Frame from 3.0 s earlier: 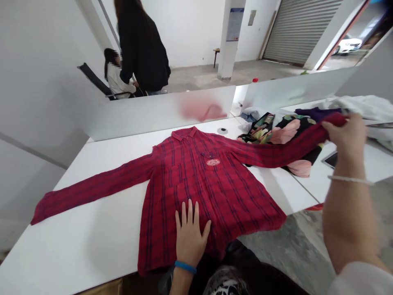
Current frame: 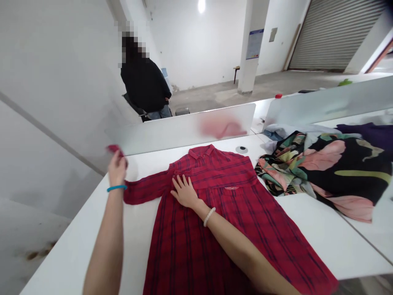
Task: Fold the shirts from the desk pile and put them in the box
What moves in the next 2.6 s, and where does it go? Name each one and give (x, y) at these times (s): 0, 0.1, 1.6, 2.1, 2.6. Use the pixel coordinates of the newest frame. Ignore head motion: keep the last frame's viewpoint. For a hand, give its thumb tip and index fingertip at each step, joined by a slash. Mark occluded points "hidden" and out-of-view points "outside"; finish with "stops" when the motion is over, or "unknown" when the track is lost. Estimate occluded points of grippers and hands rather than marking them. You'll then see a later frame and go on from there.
right hand: (172, 187)/(173, 176) (184, 172)/(183, 166) (238, 166)/(229, 158) (239, 170)/(231, 164) unknown

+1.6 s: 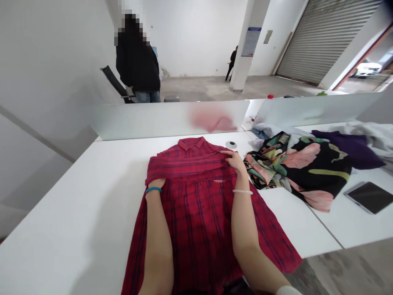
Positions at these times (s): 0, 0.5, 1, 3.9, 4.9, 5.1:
red plaid shirt: (196, 203) (195, 201) (196, 201) (200, 189) (200, 207) (203, 211)
left hand: (170, 169)/(168, 162) (169, 175)/(168, 174) (176, 167)/(169, 161) (138, 193)/(148, 190) (172, 204)/(163, 191) (164, 185)/(162, 179)

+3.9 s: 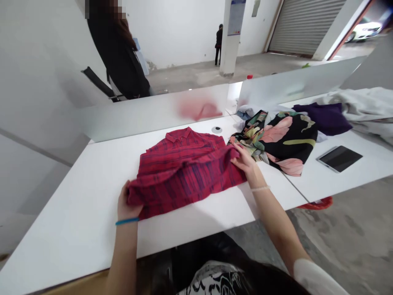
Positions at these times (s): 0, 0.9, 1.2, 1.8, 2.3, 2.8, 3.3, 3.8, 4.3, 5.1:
red plaid shirt: (185, 172) (189, 188) (192, 191) (189, 188) (188, 188) (190, 191) stops
left hand: (130, 182)/(140, 179) (164, 188)/(155, 179) (153, 173)/(152, 168) (148, 161)/(146, 161) (190, 200)/(189, 186) (150, 231)/(153, 212) (150, 234)/(158, 221) (185, 175)/(183, 165) (148, 182)/(142, 174) (157, 168)/(152, 163)
right hand: (231, 144)/(226, 146) (215, 167)/(216, 157) (215, 158)/(214, 153) (227, 146)/(229, 145) (194, 193)/(189, 180) (235, 190)/(234, 174) (229, 199)/(224, 185) (186, 172)/(180, 163) (215, 156)/(216, 148) (229, 152)/(227, 147)

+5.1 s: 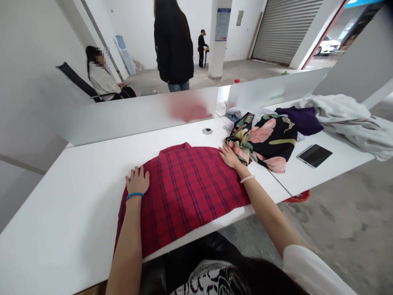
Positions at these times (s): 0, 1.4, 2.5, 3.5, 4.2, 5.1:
red plaid shirt: (184, 193) (187, 204) (159, 204) (155, 204) (156, 199) (159, 205)
left hand: (147, 172)/(141, 166) (203, 190)/(199, 177) (123, 209)/(139, 199) (167, 207)/(169, 193) (190, 200)/(197, 192) (172, 153)/(172, 147)
right hand: (219, 152)/(217, 148) (247, 210)/(244, 214) (125, 263)/(126, 234) (170, 238)/(165, 216) (173, 242)/(168, 221) (174, 241)/(168, 219)

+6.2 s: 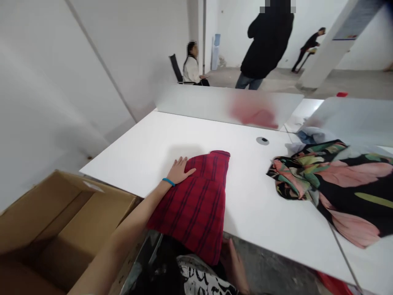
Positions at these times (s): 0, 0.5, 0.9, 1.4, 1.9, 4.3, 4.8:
red plaid shirt: (195, 203) (215, 220) (206, 214) (49, 242) (58, 246) hidden hidden
black floral shirt: (338, 187) (338, 187) (338, 187) hidden hidden (228, 165) (204, 167)
left hand: (195, 169)/(189, 159) (203, 189)/(200, 179) (183, 182)/(183, 172) outside (8, 258)/outside unknown

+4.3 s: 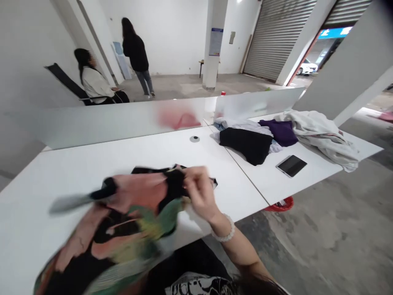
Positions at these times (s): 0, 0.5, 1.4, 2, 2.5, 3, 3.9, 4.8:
black floral shirt: (126, 225) (147, 199) (152, 201) (153, 201) (146, 203) (137, 204) (146, 206) (134, 211)
right hand: (187, 181)/(181, 180) (230, 161)/(229, 155) (211, 184)/(205, 180) (188, 193)/(186, 196) unknown

